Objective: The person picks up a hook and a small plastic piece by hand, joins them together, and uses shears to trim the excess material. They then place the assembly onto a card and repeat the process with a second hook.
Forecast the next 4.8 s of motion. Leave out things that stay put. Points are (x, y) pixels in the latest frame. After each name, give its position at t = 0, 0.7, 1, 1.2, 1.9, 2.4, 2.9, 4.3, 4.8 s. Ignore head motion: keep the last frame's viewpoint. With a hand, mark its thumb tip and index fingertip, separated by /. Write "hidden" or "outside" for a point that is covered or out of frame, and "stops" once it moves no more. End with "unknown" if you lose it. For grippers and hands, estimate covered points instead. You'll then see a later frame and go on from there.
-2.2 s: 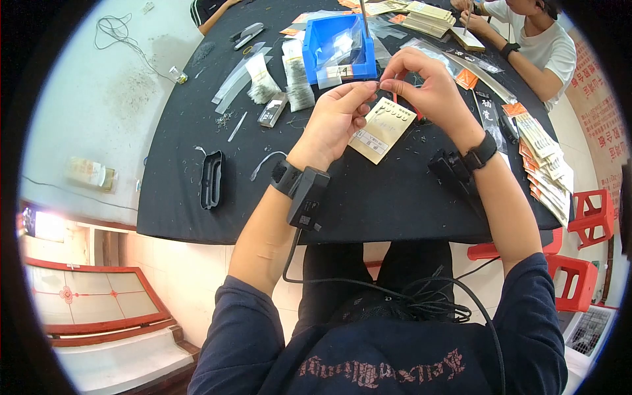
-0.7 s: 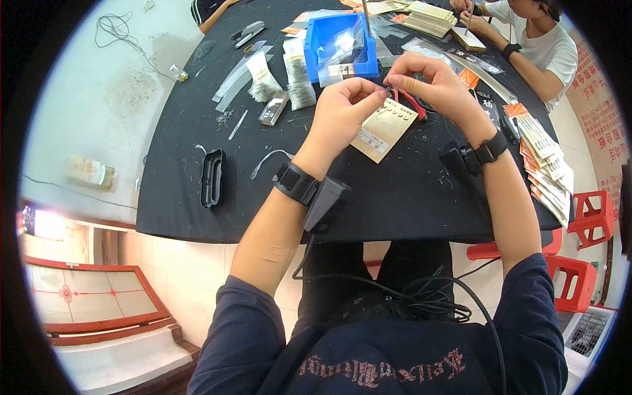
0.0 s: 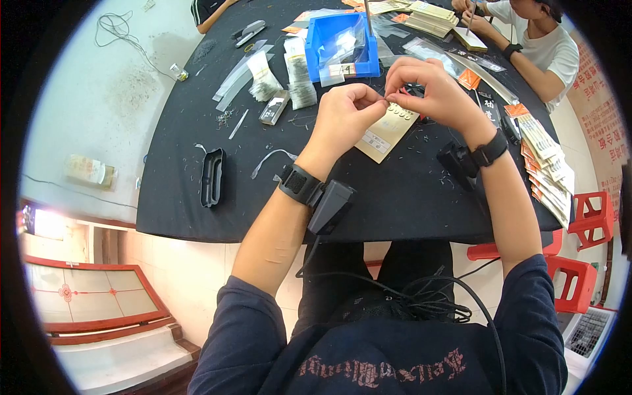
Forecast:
left hand: (385, 104)/(380, 105) (384, 90)/(389, 95) (390, 98)/(395, 104) (390, 98)/(396, 104) (391, 98)/(396, 103) (389, 95)/(394, 101) stops

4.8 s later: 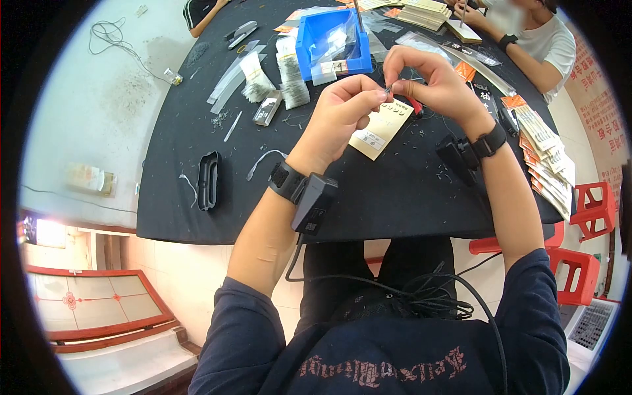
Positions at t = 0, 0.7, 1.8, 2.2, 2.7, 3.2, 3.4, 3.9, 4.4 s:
red-handled shears: (411, 101) (411, 101) (381, 93) (400, 60) (393, 54) (377, 77) (376, 80) stops
small metal fishing hook: (388, 91) (374, 87) (368, 84) (363, 80) (355, 75) stops
left hand: (383, 93)/(383, 98) (370, 89)/(374, 93) (366, 86)/(370, 89) (360, 83)/(364, 83) (351, 79)/(357, 79) (350, 77)/(355, 78) (353, 77)/(356, 79) (356, 81)/(360, 83) (356, 82)/(360, 82)
right hand: (391, 88)/(392, 83) (421, 83)/(430, 82) (390, 105)/(405, 100) (421, 50)/(412, 58) (415, 68)/(418, 68) (400, 91)/(411, 88) stops

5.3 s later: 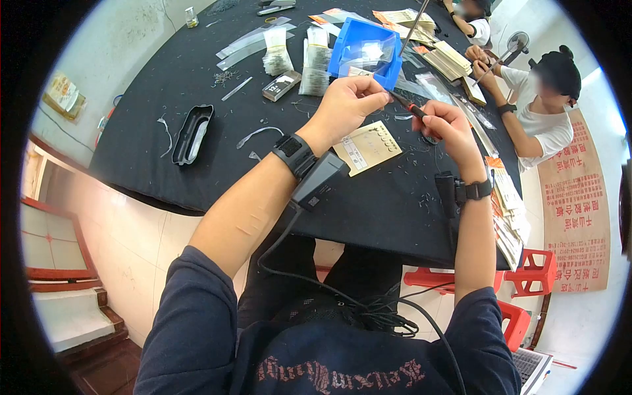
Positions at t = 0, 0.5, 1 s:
red-handled shears: (414, 110) (417, 118) (422, 121)
right hand: (425, 119)/(429, 128) (434, 113)/(428, 126) (437, 115)/(422, 126)

